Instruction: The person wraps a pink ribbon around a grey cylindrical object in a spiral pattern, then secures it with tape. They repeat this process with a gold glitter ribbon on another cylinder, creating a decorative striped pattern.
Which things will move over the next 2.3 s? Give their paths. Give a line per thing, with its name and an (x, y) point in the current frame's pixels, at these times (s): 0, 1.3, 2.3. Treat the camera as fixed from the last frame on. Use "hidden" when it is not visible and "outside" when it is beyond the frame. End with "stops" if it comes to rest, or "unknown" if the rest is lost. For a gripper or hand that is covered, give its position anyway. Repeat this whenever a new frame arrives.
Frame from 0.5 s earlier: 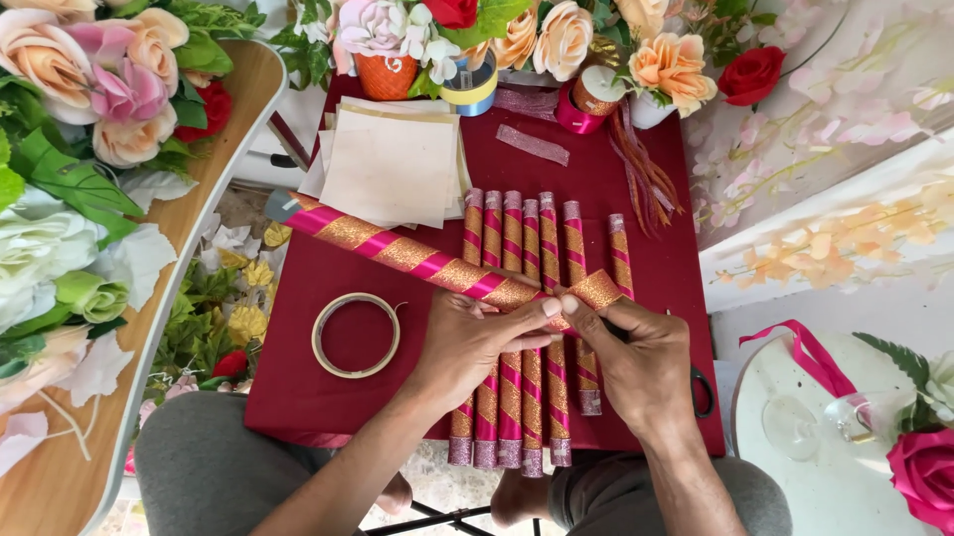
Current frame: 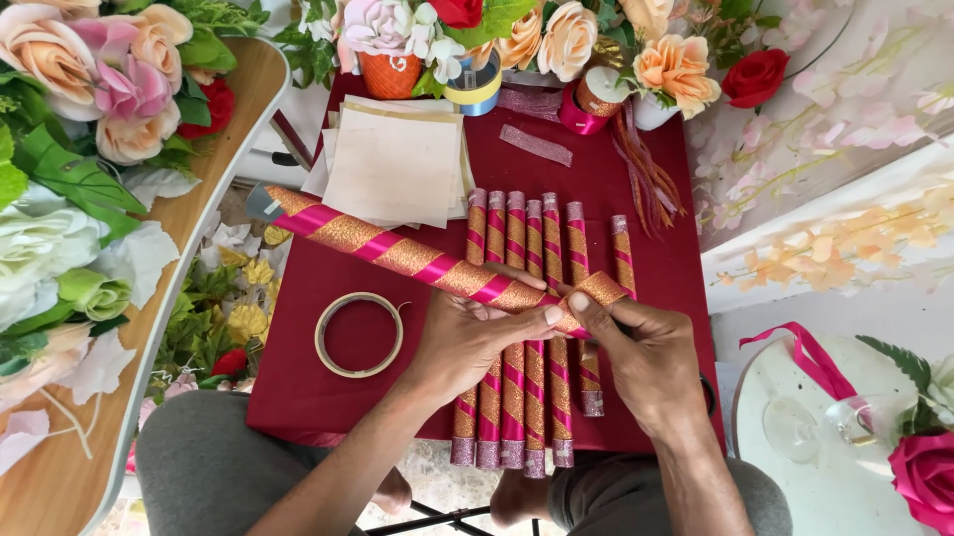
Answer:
pink and gold striped tube: (417, 262) (425, 278) (412, 287)

